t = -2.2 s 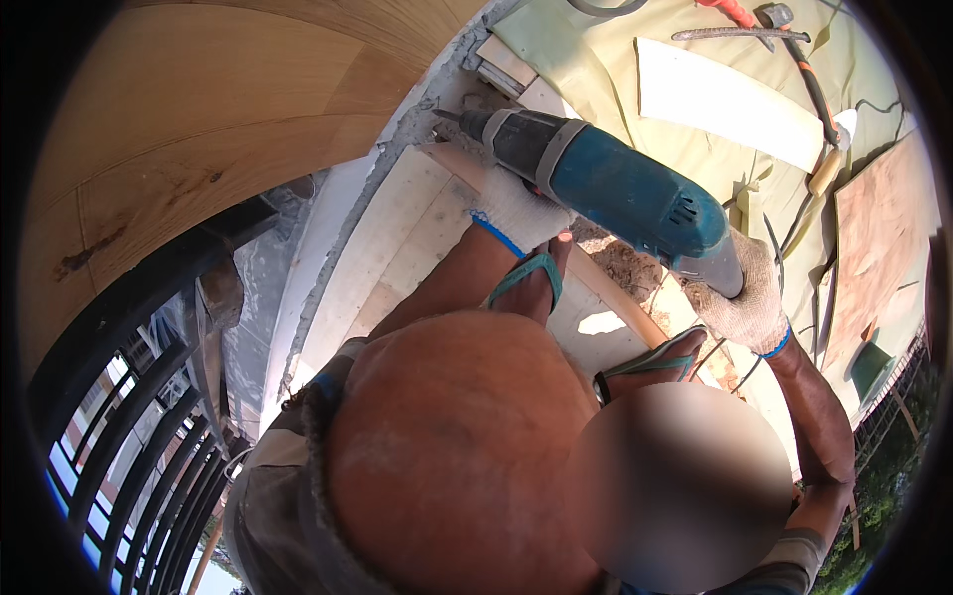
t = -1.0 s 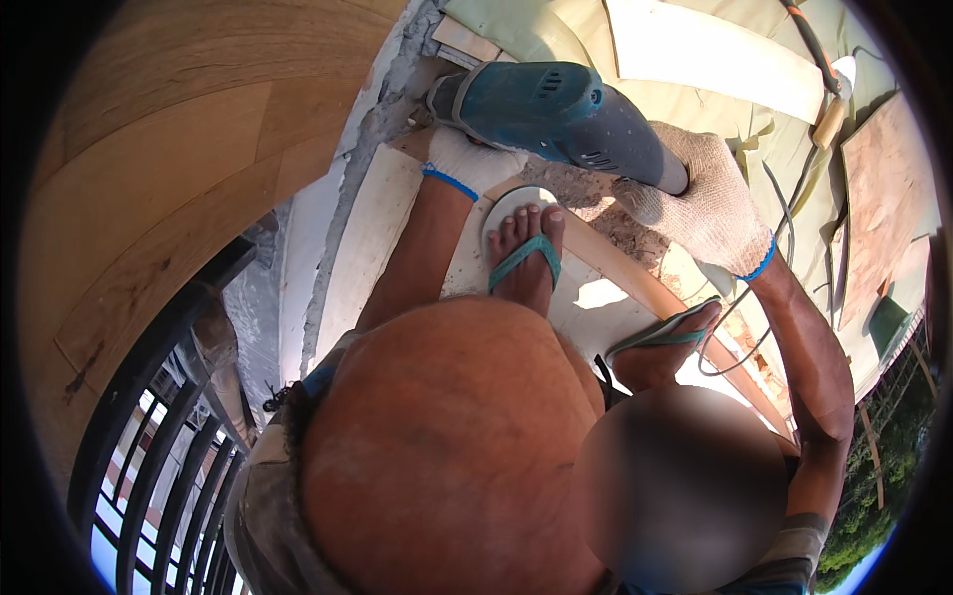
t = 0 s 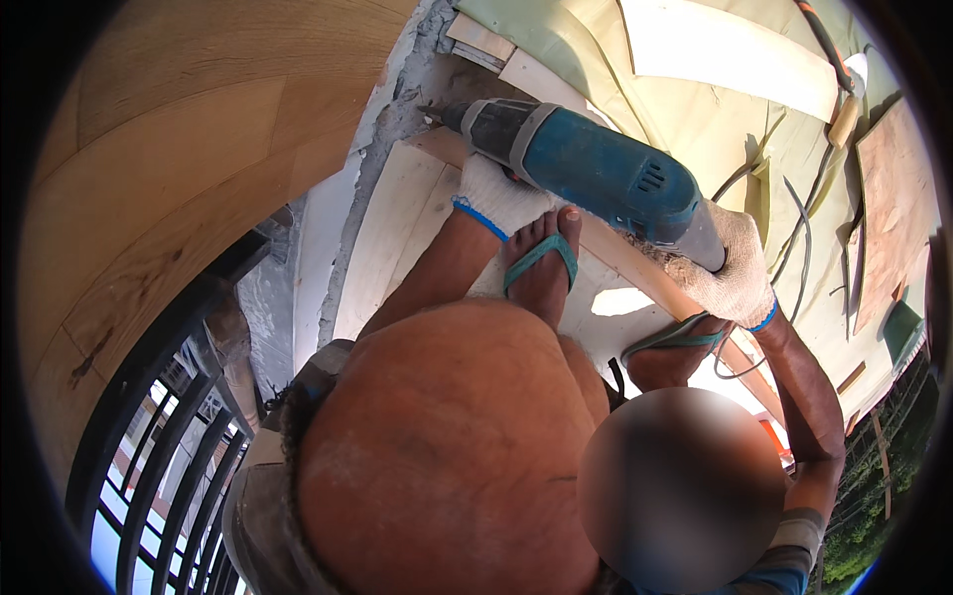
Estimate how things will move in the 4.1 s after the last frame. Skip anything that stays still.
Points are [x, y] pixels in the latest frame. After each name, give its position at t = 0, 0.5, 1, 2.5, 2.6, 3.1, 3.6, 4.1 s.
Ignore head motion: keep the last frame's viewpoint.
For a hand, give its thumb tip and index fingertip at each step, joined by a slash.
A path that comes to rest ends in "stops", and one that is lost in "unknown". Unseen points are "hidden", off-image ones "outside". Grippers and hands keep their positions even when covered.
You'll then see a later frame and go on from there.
teal Makita rotary hammer drill: [587, 165] [559, 156] [514, 121] [551, 85] [555, 78] [542, 60] [507, 78] [570, 131]
left hand: [502, 124]/[535, 113] [472, 126]/[508, 112] [462, 110]/[488, 96] [478, 110]/[495, 90] [476, 106]/[493, 82] [461, 93]/[490, 72] [451, 103]/[474, 84] [482, 134]/[504, 114]
right hand: [665, 264]/[664, 221] [638, 237]/[638, 197] [593, 179]/[596, 149] [645, 146]/[628, 132] [648, 140]/[635, 129] [608, 86]/[627, 110] [560, 121]/[576, 116] [630, 193]/[624, 193]

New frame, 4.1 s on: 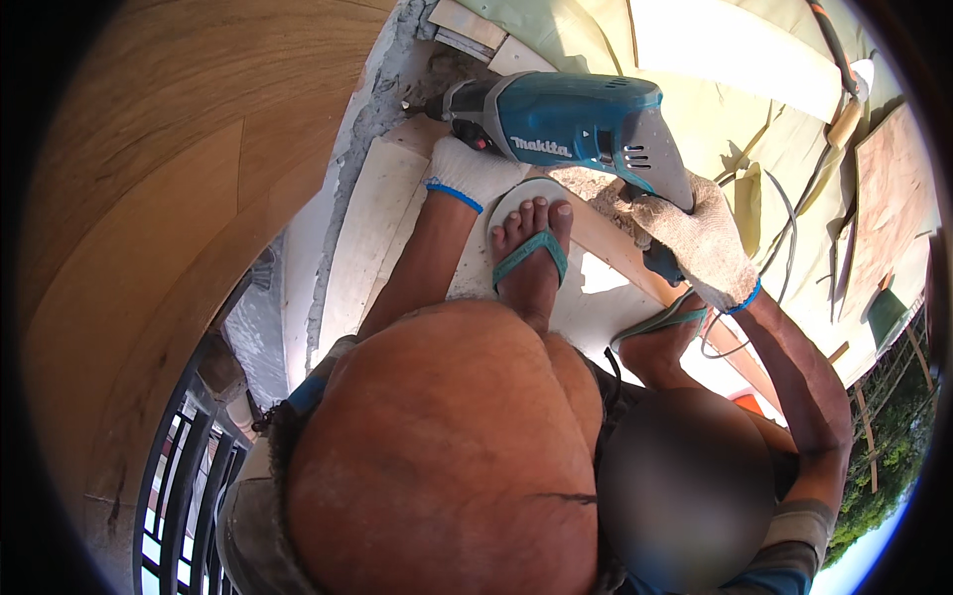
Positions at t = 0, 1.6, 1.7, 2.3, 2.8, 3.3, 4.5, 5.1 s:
teal Makita rotary hammer drill: [563, 122] [538, 120] [537, 119] [557, 124] [530, 112] [521, 116] [524, 120] [538, 160]
left hand: [465, 120]/[488, 98] [453, 100]/[484, 83] [453, 99]/[484, 81] [466, 102]/[494, 84] [450, 92]/[480, 70] [447, 96]/[477, 77] [487, 107]/[489, 72] [477, 126]/[514, 114]
right hand: [631, 199]/[622, 194] [619, 188]/[613, 159] [619, 187]/[613, 158] [633, 201]/[623, 175] [605, 182]/[601, 155] [589, 184]/[586, 151] [596, 186]/[592, 153] [622, 241]/[613, 197]

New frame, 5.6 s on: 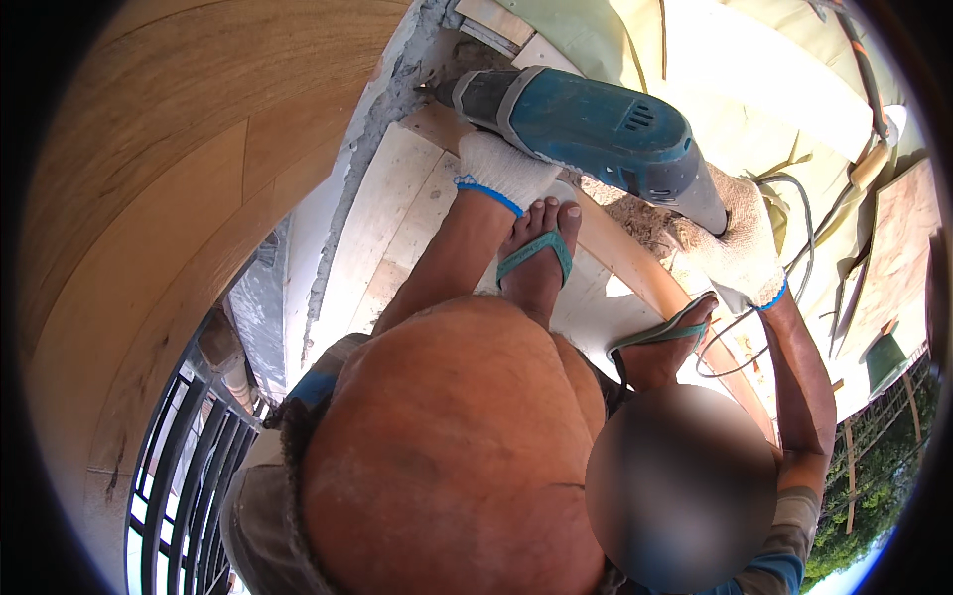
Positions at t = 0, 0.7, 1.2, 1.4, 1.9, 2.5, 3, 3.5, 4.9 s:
teal Makita rotary hammer drill: [584, 126] [532, 81] [603, 153] [631, 173] [618, 169] [631, 186] stops
left hand: [503, 103]/[530, 96] [464, 82]/[489, 58] [573, 164]/[563, 147] [593, 177]/[594, 165] [567, 184]/[590, 179] [503, 75]/[490, 66] [501, 59]/[493, 54] [519, 57]/[504, 42] [501, 104]/[487, 75]
right hand: [663, 220]/[657, 179] [619, 169]/[615, 123] [664, 293]/[669, 221] [694, 322]/[697, 251] [684, 272]/[687, 222] [687, 269]/[693, 236] [700, 287]/[695, 240] stops

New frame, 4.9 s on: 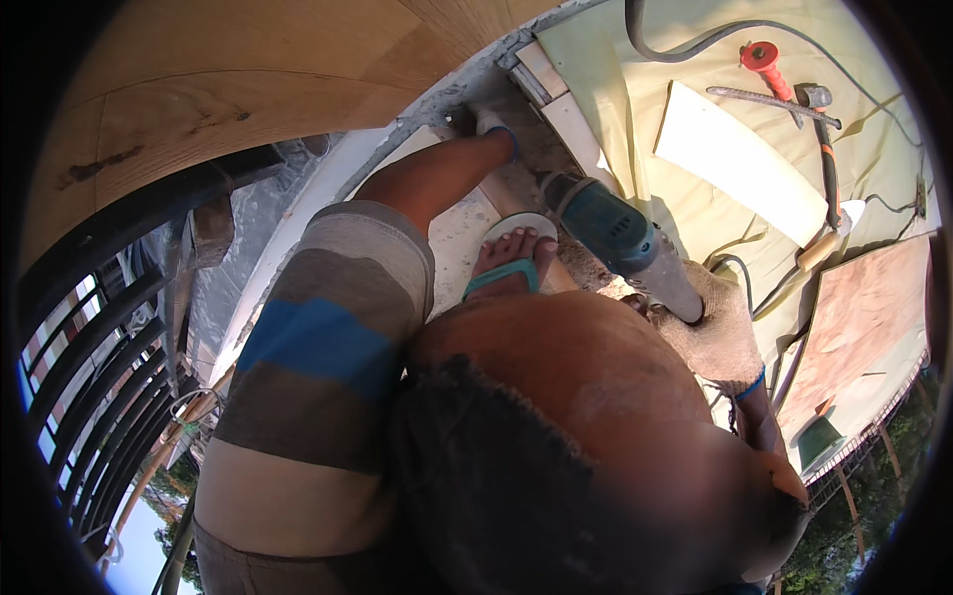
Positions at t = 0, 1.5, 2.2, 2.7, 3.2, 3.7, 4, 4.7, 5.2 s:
teal Makita rotary hammer drill: [610, 229] [616, 240] [618, 240] [618, 238] [616, 239] [614, 240] [616, 244] stops
left hand: [501, 157]/[496, 129] [536, 156]/[533, 149] [544, 110]/[532, 96] [538, 126]/[530, 116] [506, 139]/[504, 113] [482, 149]/[469, 126] [483, 151]/[469, 127] unknown
right hand: [660, 313]/[655, 274] [657, 326]/[656, 294] [656, 329]/[655, 297] [658, 325]/[656, 296] [659, 325]/[656, 294] [658, 327]/[652, 292] [659, 328]/[651, 295] [656, 334]/[652, 300] [654, 337]/[654, 297]

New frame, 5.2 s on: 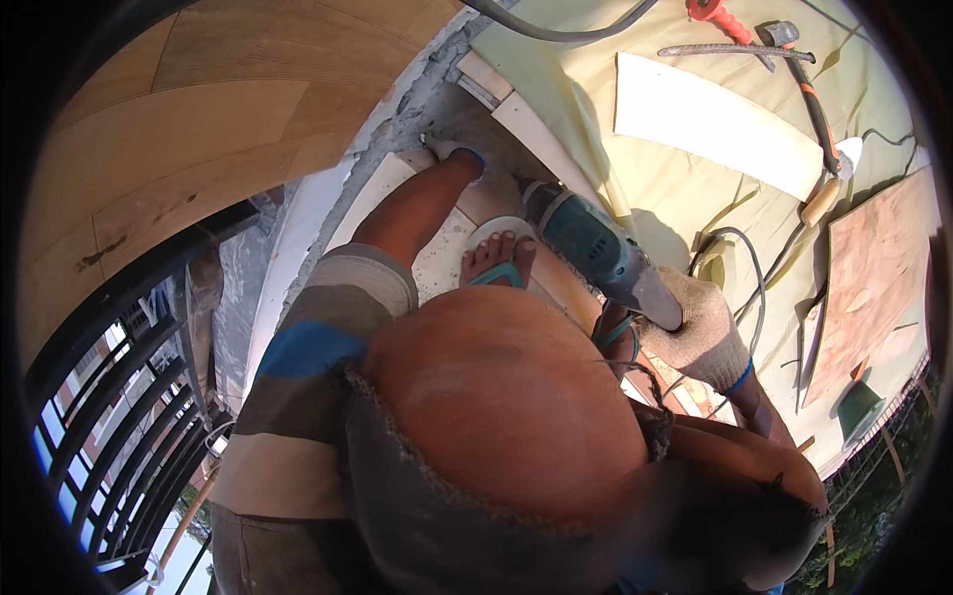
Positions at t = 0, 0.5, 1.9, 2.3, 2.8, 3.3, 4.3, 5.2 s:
teal Makita rotary hammer drill: [587, 241] [586, 240] [577, 255] [567, 255] [556, 256] [553, 231] [531, 123] [503, 137]
left hand: [489, 163]/[481, 137] [495, 198]/[478, 182] [513, 210]/[545, 189] [480, 206]/[524, 181] [462, 196]/[518, 174] [463, 173]/[510, 156] [452, 125]/[470, 95] [444, 131]/[455, 99]
right hand: [641, 324]/[636, 281] [632, 317]/[629, 273] [647, 334]/[638, 289] [625, 339]/[619, 288] [606, 334]/[604, 289] [600, 314]/[602, 279] [590, 214]/[604, 202] [541, 228]/[559, 202]

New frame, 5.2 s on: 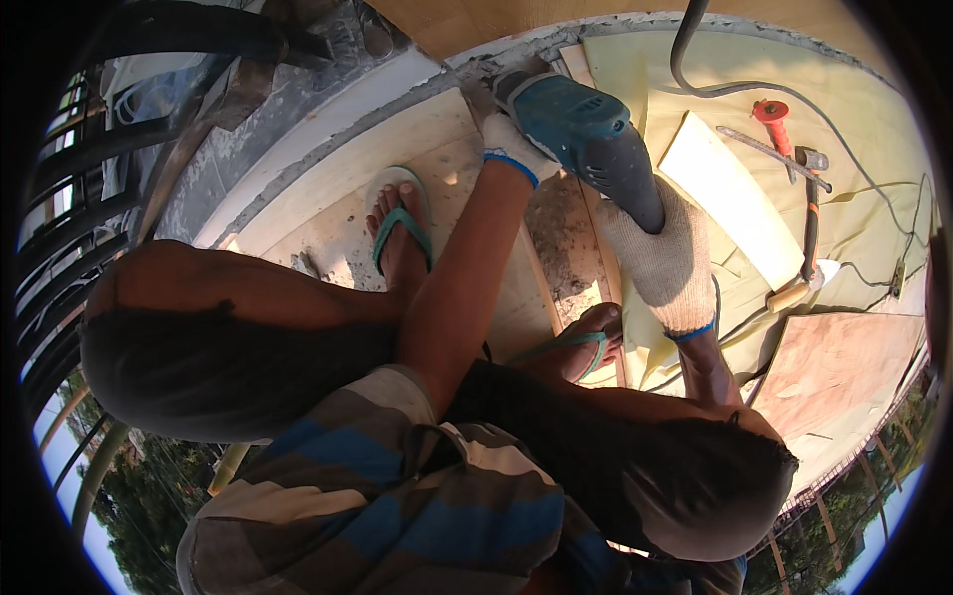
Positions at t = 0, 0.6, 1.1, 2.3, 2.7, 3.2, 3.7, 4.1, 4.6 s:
teal Makita rotary hammer drill: [575, 123] [584, 106] [584, 100] [626, 233] [606, 217] [611, 180] [561, 102] [566, 136] [619, 230]
left hand: [506, 97]/[534, 75] [510, 88]/[535, 65] [508, 91]/[531, 69] [524, 162]/[576, 150] [507, 148]/[557, 136] [509, 123]/[556, 106] [497, 82]/[528, 57] [507, 109]/[537, 88] [507, 156]/[560, 143]
right hand: [602, 206]/[614, 195] [615, 173]/[623, 181] [611, 155]/[625, 181] [638, 335]/[648, 311] [632, 316]/[641, 288] [657, 280]/[667, 253] [607, 168]/[619, 147] [600, 224]/[611, 199] [640, 323]/[645, 304]

